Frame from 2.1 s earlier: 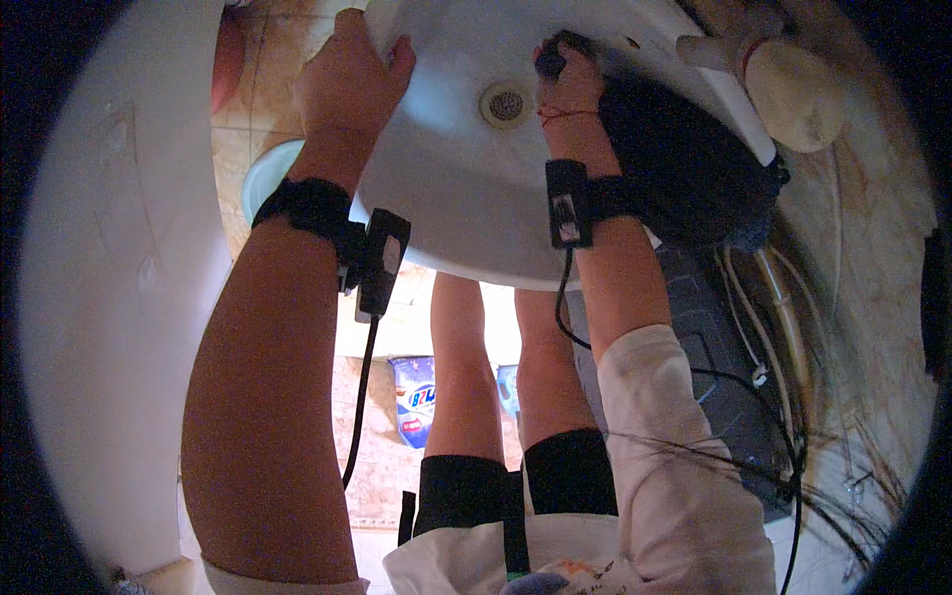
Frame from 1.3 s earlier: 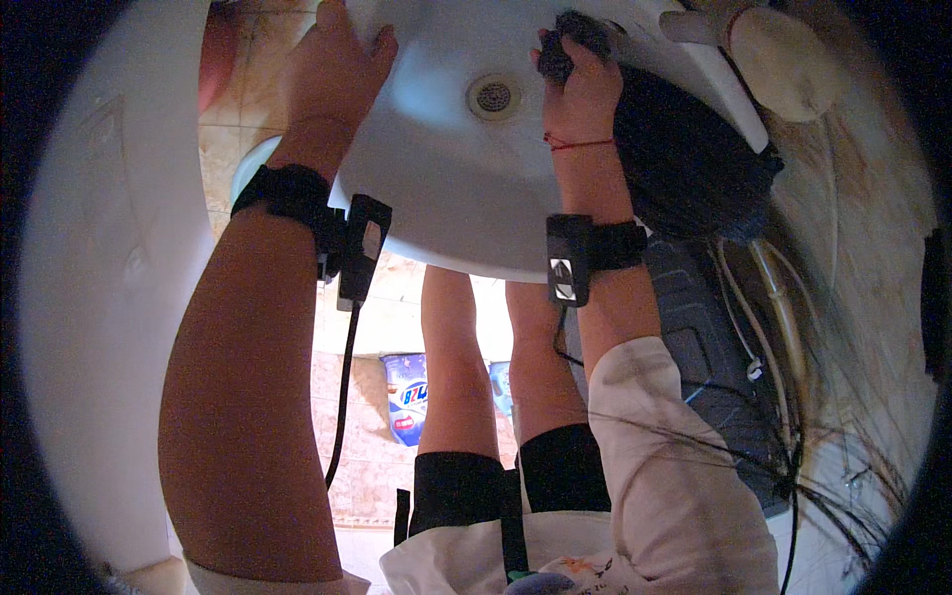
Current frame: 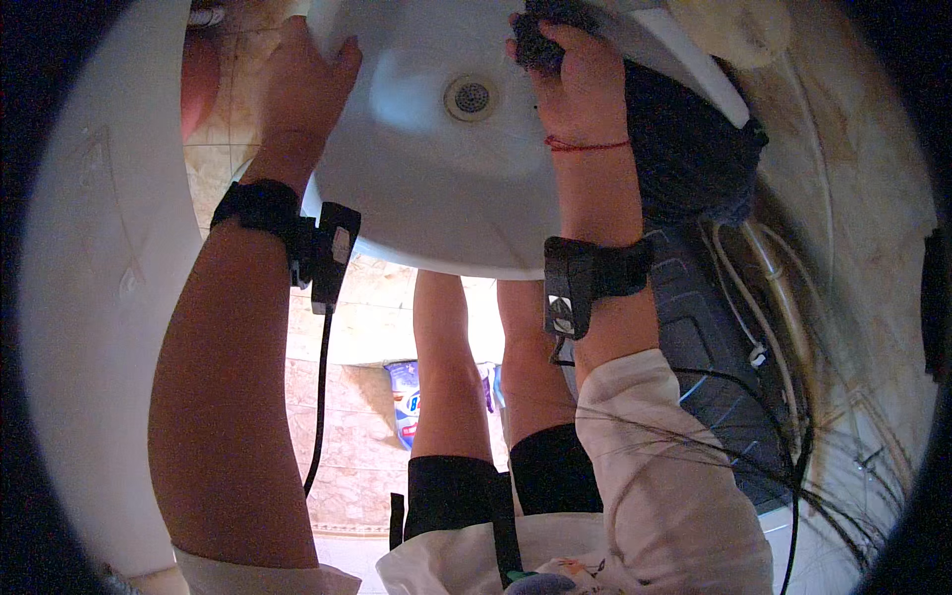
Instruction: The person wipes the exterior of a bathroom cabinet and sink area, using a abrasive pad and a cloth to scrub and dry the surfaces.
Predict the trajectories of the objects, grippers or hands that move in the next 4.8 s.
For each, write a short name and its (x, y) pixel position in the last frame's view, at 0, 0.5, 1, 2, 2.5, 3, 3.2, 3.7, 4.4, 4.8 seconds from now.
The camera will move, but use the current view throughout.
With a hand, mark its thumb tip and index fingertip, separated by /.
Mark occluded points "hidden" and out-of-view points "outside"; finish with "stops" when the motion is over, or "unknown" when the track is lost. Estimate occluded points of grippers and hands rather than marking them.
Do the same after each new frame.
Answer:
dark steel wool scouring pad: (547, 36) (557, 30) (554, 26) (545, 43) (519, 75) (511, 41) (509, 45) (538, 47) (499, 46) (504, 42)
left hand: (357, 43)/(315, 7) (385, 24)/outside (382, 22)/outside (379, 37)/outside (375, 38)/(326, 29) (376, 39)/outside (378, 24)/outside (381, 33)/outside (366, 31)/outside (373, 30)/outside
right hand: (558, 24)/(555, 4) (537, 21)/(529, 11) (570, 13)/outside (543, 30)/(543, 24) (518, 66)/(521, 60) (519, 36)/(538, 29) (522, 32)/(545, 40) (517, 68)/(537, 38) (516, 25)/(514, 30) (521, 33)/(502, 44)

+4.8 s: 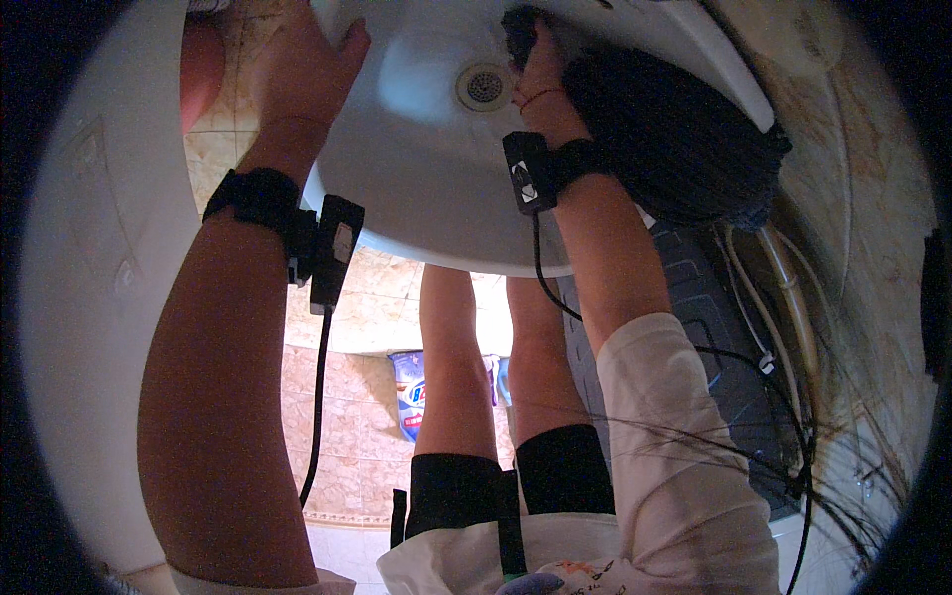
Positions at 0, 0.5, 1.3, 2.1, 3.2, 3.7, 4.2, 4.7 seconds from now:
dark steel wool scouring pad: (522, 33) (537, 22) (559, 27) (558, 21) (515, 45) (515, 10) (455, 135) (482, 47)
left hand: (386, 15)/outside (395, 9)/outside (383, 27)/outside (396, 16)/outside (407, 9)/outside (388, 14)/outside (407, 10)/outside (392, 16)/outside
right hand: (539, 24)/(519, 35) (557, 17)/(542, 13) (595, 26)/(572, 15) (573, 5)/(563, 2) (499, 59)/(537, 40) (491, 19)/outside (469, 142)/(469, 130) (489, 59)/(494, 45)

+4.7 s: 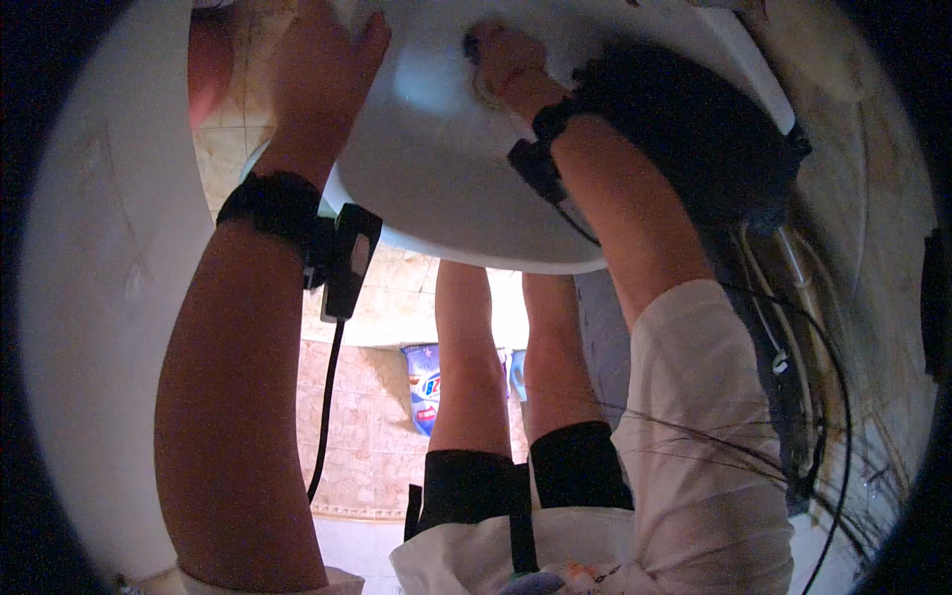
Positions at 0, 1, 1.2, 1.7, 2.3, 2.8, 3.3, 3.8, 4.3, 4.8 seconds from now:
dark steel wool scouring pad: (479, 43) (477, 39) (536, 86) (498, 72) (519, 127) (553, 118) (541, 161) (542, 169) (649, 163) (821, 138)
left hand: (385, 17)/outside (389, 17)/outside (424, 5)/outside (416, 2)/outside (403, 13)/outside (411, 8)/outside (419, 18)/outside (431, 12)/outside (415, 15)/(362, 3) (423, 14)/outside
right hand: (486, 56)/(492, 41) (485, 41)/(488, 30) (541, 88)/(547, 80) (510, 79)/(513, 57) (524, 144)/(513, 115) (558, 130)/(565, 105) (547, 174)/(549, 156) (543, 189)/(542, 162) (654, 144)/(651, 107) (776, 45)/(839, 53)

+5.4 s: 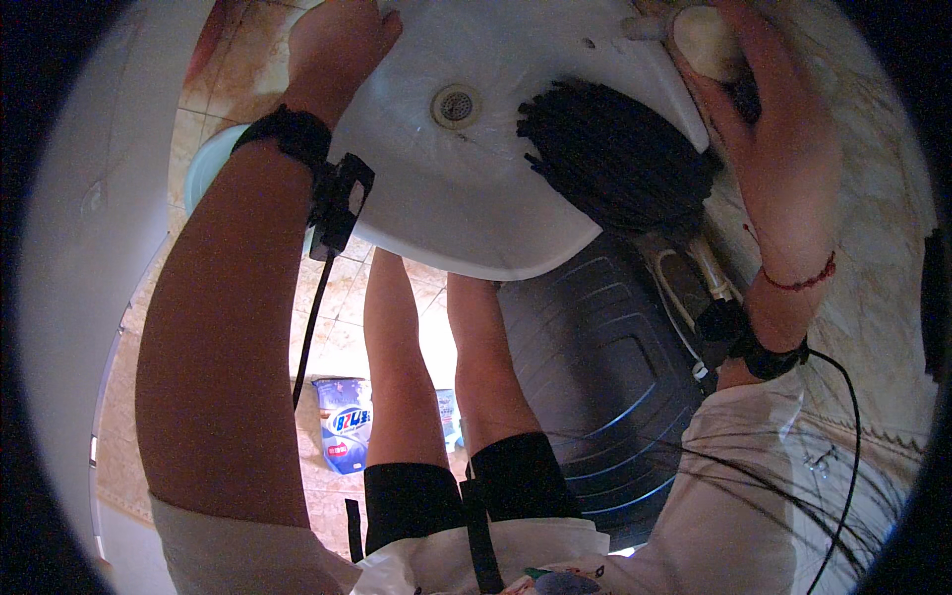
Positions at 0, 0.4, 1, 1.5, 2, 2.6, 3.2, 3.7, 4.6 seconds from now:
dark steel wool scouring pad: (739, 95) (648, 119) (562, 43) (558, 57) (552, 90) (746, 100) (714, 104) (661, 103) (460, 142)
round cream faucet knob: (708, 43) (714, 39) (714, 39) (714, 39) (714, 39) (716, 41) (708, 46) (715, 39) (742, 79)
left hand: (403, 12)/outside (382, 25)/outside (393, 14)/outside (380, 21)/(344, 2) (377, 18)/(341, 2) (391, 19)/outside (392, 21)/(356, 5) (390, 16)/outside (386, 21)/outside
right hand: (722, 78)/(749, 14) (642, 86)/(659, 73) (615, 27)/(573, 2) (605, 32)/(588, 8) (591, 41)/(565, 46) (699, 61)/(731, 12) (672, 52)/(721, 24) (705, 12)/(717, 11) (461, 157)/(475, 127)

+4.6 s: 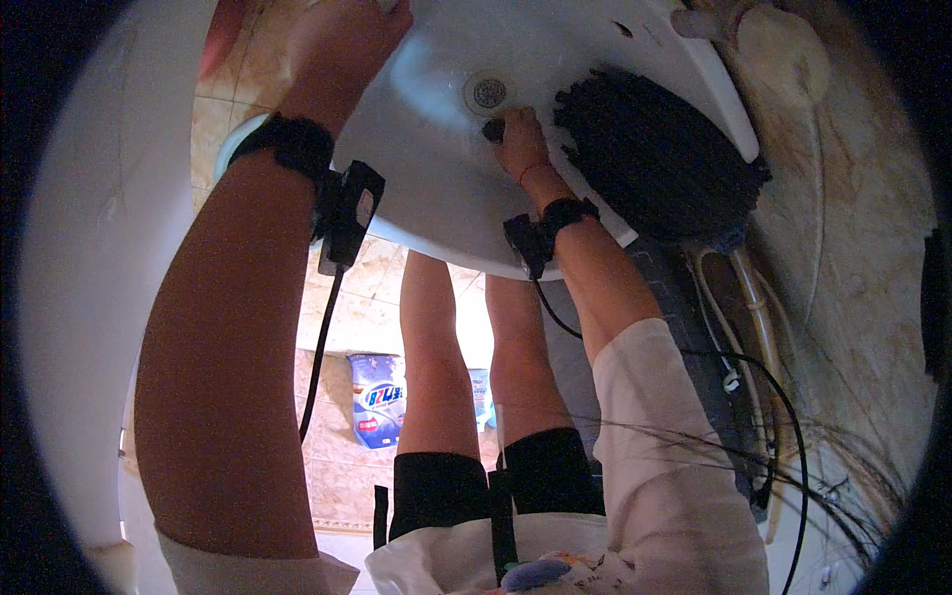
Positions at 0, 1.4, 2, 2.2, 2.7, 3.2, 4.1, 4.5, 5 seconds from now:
dark steel wool scouring pad: (495, 129) (475, 124) (464, 123) (487, 123) (479, 111) (559, 180) (536, 209) (556, 131) outside
left hand: (405, 9)/outside (411, 12)/outside (423, 7)/outside (420, 2)/outside (456, 14)/outside (448, 21)/outside (472, 29)/outside (690, 23)/outside (732, 45)/outside
right hand: (497, 145)/(511, 114) (481, 116)/(492, 110) (468, 120)/(477, 121) (493, 117)/(502, 117) (495, 125)/(502, 118) (564, 166)/(565, 155) (549, 181)/(536, 192) (594, 98)/(570, 93) outside

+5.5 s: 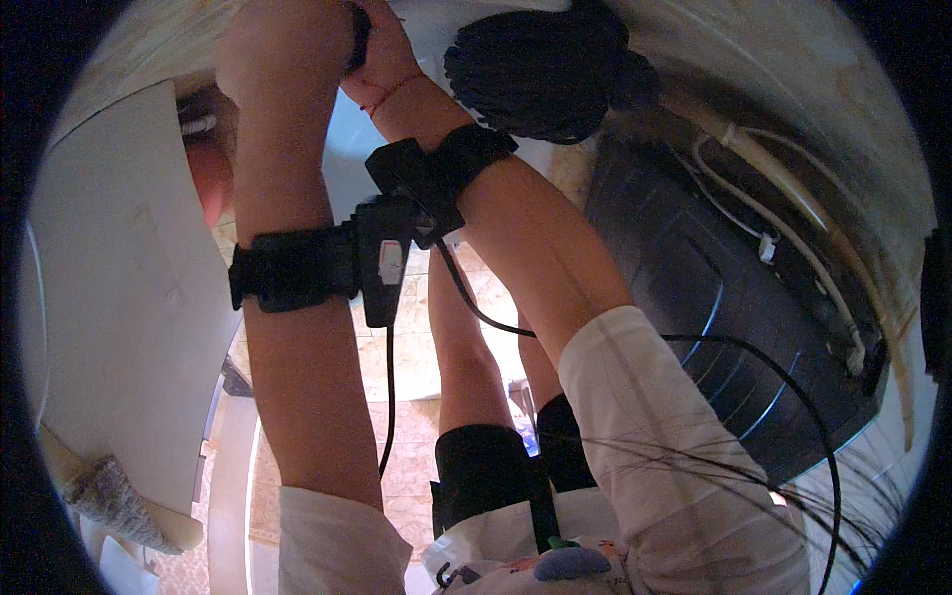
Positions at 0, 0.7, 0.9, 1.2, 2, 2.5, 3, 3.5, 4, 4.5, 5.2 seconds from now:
dark steel wool scouring pad: (357, 39) (342, 59) (338, 65) (342, 59) hidden hidden (337, 60) (399, 127) (428, 113) (440, 12) (362, 6)
left hand: (310, 2)/outside outside/(281, 12) outside outside (315, 17)/outside outside/(257, 7) (322, 12)/outside (297, 115)/(261, 99) (289, 178)/(261, 191) (297, 174)/(284, 201) (304, 176)/(291, 200)
right hand: outside/(336, 6) outside/(308, 10) (344, 6)/(323, 21) (363, 6)/(335, 14) (309, 24)/(314, 41) outside/(308, 23) (346, 17)/(325, 30) (382, 101)/(394, 124) (408, 112)/(440, 78) (433, 22)/outside (367, 14)/outside

